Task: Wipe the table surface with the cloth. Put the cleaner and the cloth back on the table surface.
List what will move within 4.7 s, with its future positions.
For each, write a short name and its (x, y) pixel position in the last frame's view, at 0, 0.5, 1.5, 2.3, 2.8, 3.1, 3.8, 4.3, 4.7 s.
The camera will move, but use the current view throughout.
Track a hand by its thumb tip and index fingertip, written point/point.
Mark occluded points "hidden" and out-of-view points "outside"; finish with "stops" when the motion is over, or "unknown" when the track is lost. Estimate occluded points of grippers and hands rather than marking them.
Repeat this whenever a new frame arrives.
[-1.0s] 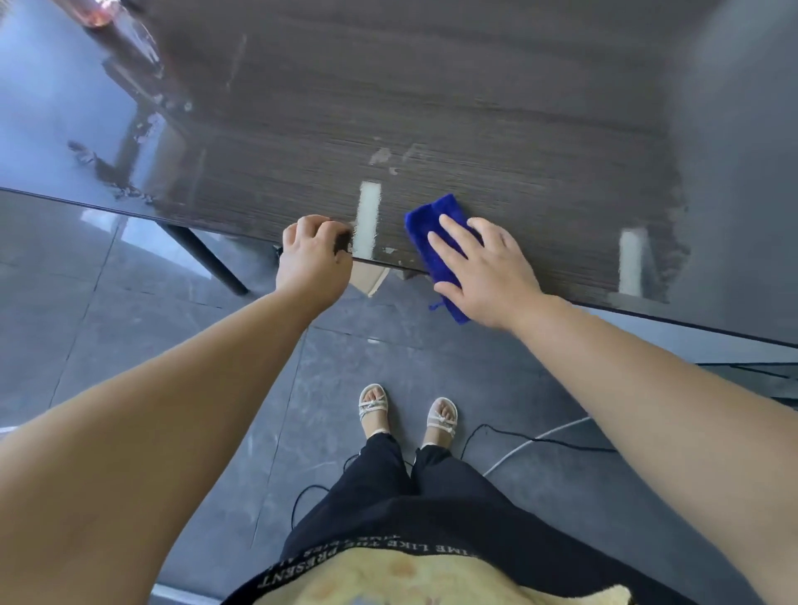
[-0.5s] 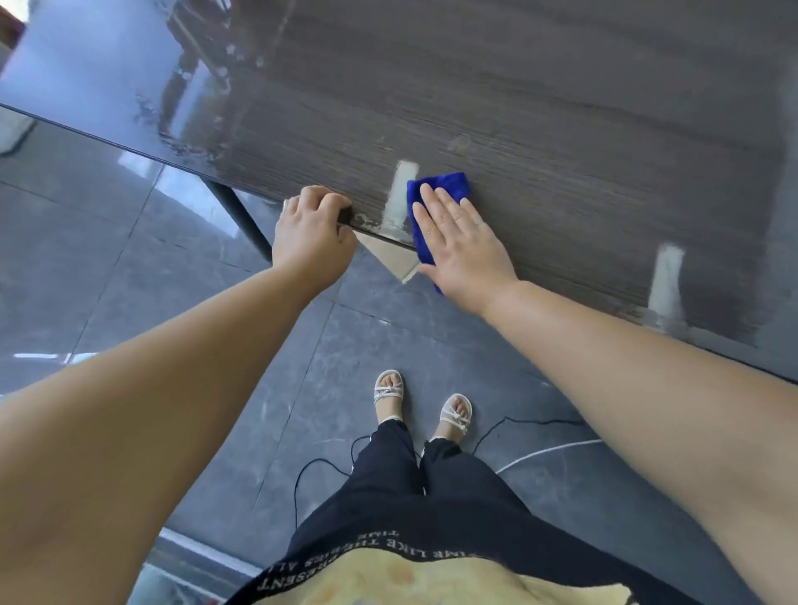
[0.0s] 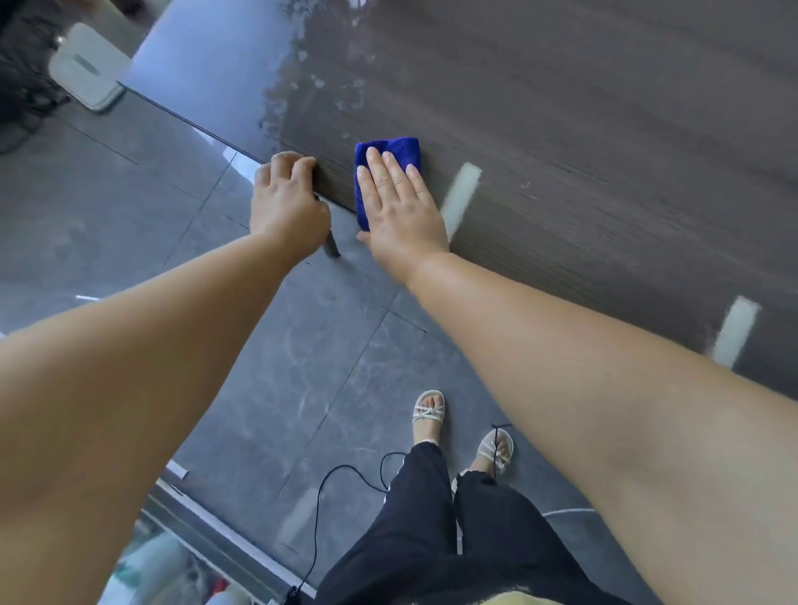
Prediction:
blue cloth: (388, 181) (315, 140) (645, 322) outside outside (787, 399) (490, 244) (471, 223) (471, 86)
left hand: (311, 197)/(309, 157) (275, 169)/(281, 132) (572, 354)/(578, 304) (754, 430)/(766, 371) (733, 390)/(759, 352) (631, 349)/(648, 306) (397, 214)/(405, 186) (388, 189)/(401, 164) (356, 74)/(352, 57)
right hand: (358, 220)/(362, 153) (296, 175)/(292, 120) (609, 366)/(637, 302) outside outside (732, 443)/(785, 375) (480, 215)/(500, 171) (467, 197)/(490, 188) (478, 42)/(485, 51)

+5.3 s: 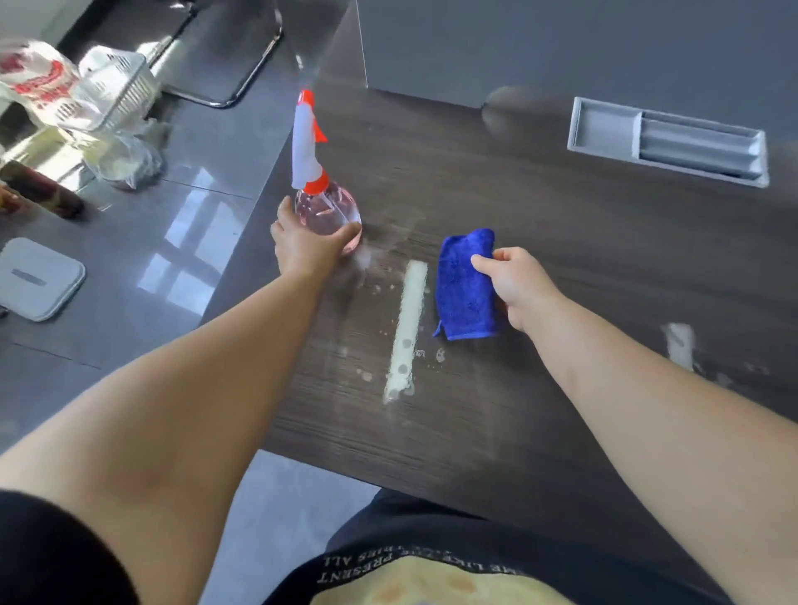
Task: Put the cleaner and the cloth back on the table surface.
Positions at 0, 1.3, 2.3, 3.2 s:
blue cloth: (466, 284) outside outside outside
pink spray bottle with red and white trigger: (323, 200) (786, 332) outside outside
left hand: (357, 223)/(291, 198) outside outside outside
right hand: (471, 256)/(478, 255) outside outside outside

